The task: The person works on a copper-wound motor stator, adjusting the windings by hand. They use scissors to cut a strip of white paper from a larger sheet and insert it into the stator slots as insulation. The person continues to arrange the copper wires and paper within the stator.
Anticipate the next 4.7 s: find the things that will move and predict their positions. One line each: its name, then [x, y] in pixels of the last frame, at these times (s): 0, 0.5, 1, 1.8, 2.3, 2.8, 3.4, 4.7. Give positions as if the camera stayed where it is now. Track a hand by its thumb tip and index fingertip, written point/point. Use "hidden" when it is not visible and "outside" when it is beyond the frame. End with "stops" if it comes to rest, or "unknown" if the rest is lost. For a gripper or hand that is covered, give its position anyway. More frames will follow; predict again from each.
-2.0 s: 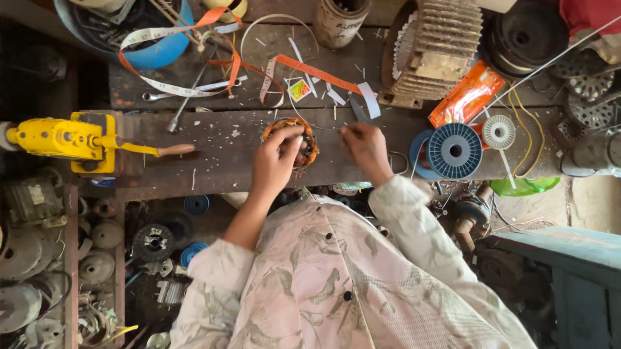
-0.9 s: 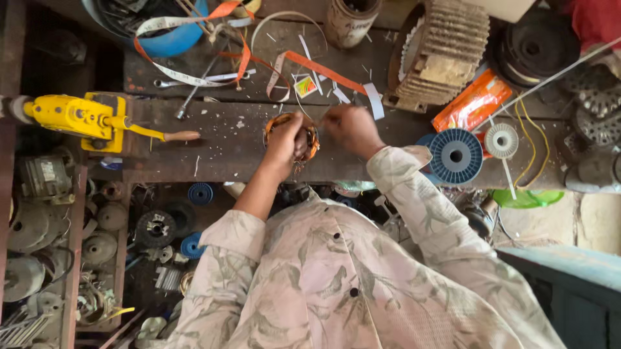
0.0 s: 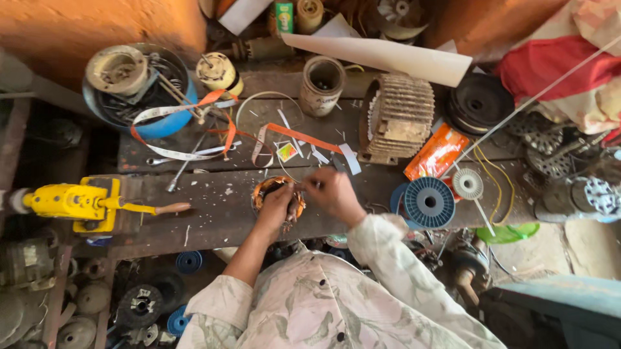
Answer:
left hand: [290, 183]/[305, 188] [289, 191]/[299, 195] [284, 185]/[296, 198] [299, 203]/[302, 190] [301, 205]/[301, 192] [305, 207]/[303, 191] [307, 209]/[303, 191] [289, 203]/[288, 200]
right hand: [307, 185]/[308, 182] [300, 196]/[305, 191] [304, 198]/[303, 191] [305, 197]/[308, 182] [306, 195]/[299, 185] [307, 193]/[301, 183] [306, 192]/[302, 185] [315, 202]/[325, 186]

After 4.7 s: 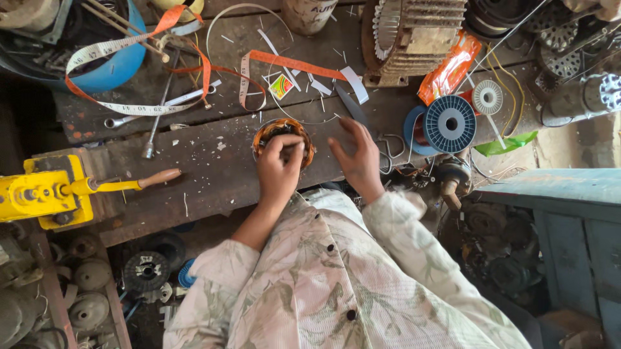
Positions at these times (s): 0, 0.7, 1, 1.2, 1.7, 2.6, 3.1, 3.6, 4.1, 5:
copper-wound motor stator: [282, 144] [287, 148] [287, 145] [288, 142] [286, 145] [288, 140] [293, 145] [289, 146] [289, 146] [307, 155]
left hand: [302, 145]/[300, 141] [306, 167]/[317, 165] [307, 164]/[318, 166] [307, 160]/[319, 158] [302, 161]/[314, 158] [310, 160]/[298, 163] [308, 169]/[295, 174] [293, 187]/[287, 182] [267, 180]/[268, 179] [280, 167]/[272, 141]
right hand: [333, 140]/[344, 119] [322, 169]/[322, 161] [331, 154]/[332, 149] [324, 170]/[322, 164] [316, 171]/[319, 166] [331, 165]/[331, 161] [339, 165]/[337, 158] [314, 185]/[305, 178] [341, 157]/[331, 158] [333, 137]/[318, 131]

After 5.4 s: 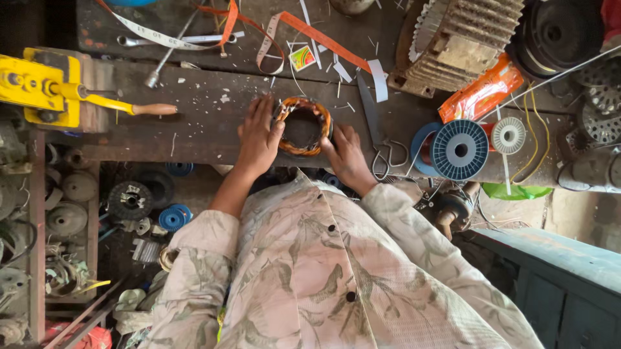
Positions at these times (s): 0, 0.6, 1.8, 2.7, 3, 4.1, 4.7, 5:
copper-wound motor stator: [303, 126] [298, 125] [293, 120] [296, 114] stops
left hand: [283, 123]/[270, 98] [302, 159]/[295, 145] [290, 156]/[283, 128] [300, 152]/[294, 132] [292, 141]/[290, 134] [281, 156]/[286, 149] [279, 154]/[291, 150] [275, 157]/[285, 149]
right hand: [323, 143]/[329, 128] [312, 160]/[309, 137] [306, 163]/[302, 136] [305, 150]/[305, 130] [305, 141]/[305, 128] [306, 145]/[298, 132] stops

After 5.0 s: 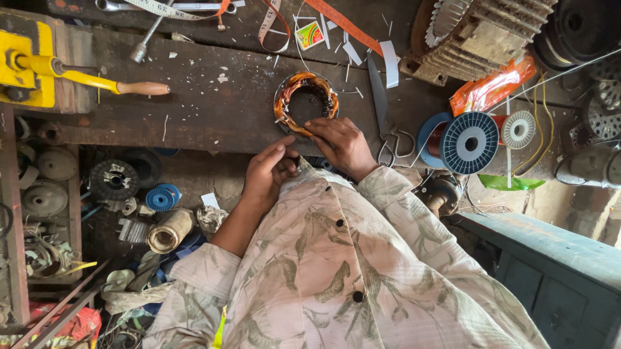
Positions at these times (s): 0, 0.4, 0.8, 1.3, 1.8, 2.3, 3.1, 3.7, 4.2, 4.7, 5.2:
left hand: [281, 148]/[291, 139] [279, 145]/[296, 138] [274, 139]/[291, 133] [297, 145]/[289, 117] [315, 130]/[307, 116] [307, 137]/[304, 122] [289, 133]/[284, 106] [302, 134]/[297, 122] [303, 130]/[299, 122] [291, 86]/[290, 43] [315, 95]/[306, 47]
right hand: [315, 138]/[310, 125] [315, 140]/[309, 126] [308, 143]/[311, 123] [335, 118]/[320, 107] [325, 126]/[321, 113] [325, 130]/[316, 115] [328, 130]/[319, 117] [310, 135]/[318, 122] [310, 132]/[311, 120] [357, 77]/[344, 52] [317, 86]/[321, 59]

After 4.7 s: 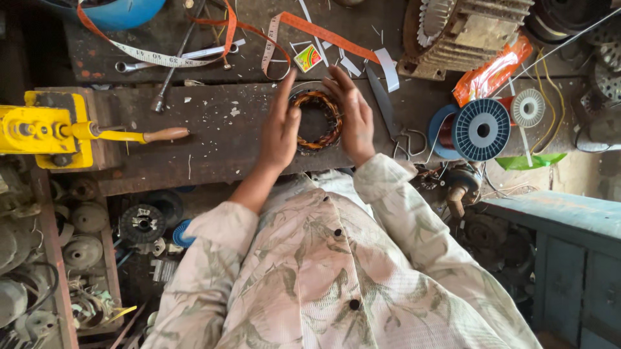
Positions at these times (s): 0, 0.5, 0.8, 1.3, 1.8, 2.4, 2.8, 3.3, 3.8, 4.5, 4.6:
left hand: [296, 109]/[289, 73] [319, 113]/[304, 73] [299, 108]/[289, 94] [288, 115]/[290, 95] [293, 113]/[295, 87] [297, 109]/[293, 97] [290, 144]/[296, 99] [300, 139]/[296, 106] [302, 139]/[296, 108] [295, 130]/[299, 102] [297, 134]/[299, 102]
right hand: [354, 91]/[338, 71] [319, 104]/[319, 80] [326, 113]/[341, 104] [320, 120]/[324, 110] [320, 117]/[333, 103] [327, 118]/[331, 101] [331, 142]/[320, 132] [316, 142]/[323, 133] [324, 142]/[322, 130] [318, 135]/[324, 109] [319, 135]/[324, 109]

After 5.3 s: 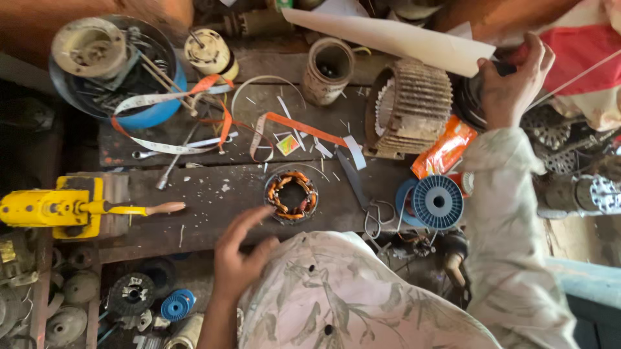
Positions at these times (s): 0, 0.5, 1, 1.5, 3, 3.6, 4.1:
large white paper sheet: [393, 41] [441, 47] [482, 102] [427, 109] [478, 124] [478, 119] [462, 137]
large metal scissors: [362, 196] [362, 196] [362, 196] [362, 196] [362, 196] [362, 196] [389, 227]
left hand: [276, 237]/[267, 208] outside/[351, 316] [409, 298]/[407, 258] [350, 176]/[352, 171] [390, 152]/[386, 136] [374, 162]/[357, 131] [366, 180]/[367, 160]
right hand: [482, 65]/[525, 40] [508, 83]/[514, 70] [412, 152]/[414, 163] [370, 234]/[375, 223] [391, 225]/[395, 215] [373, 225]/[380, 208] [363, 251]/[371, 225]

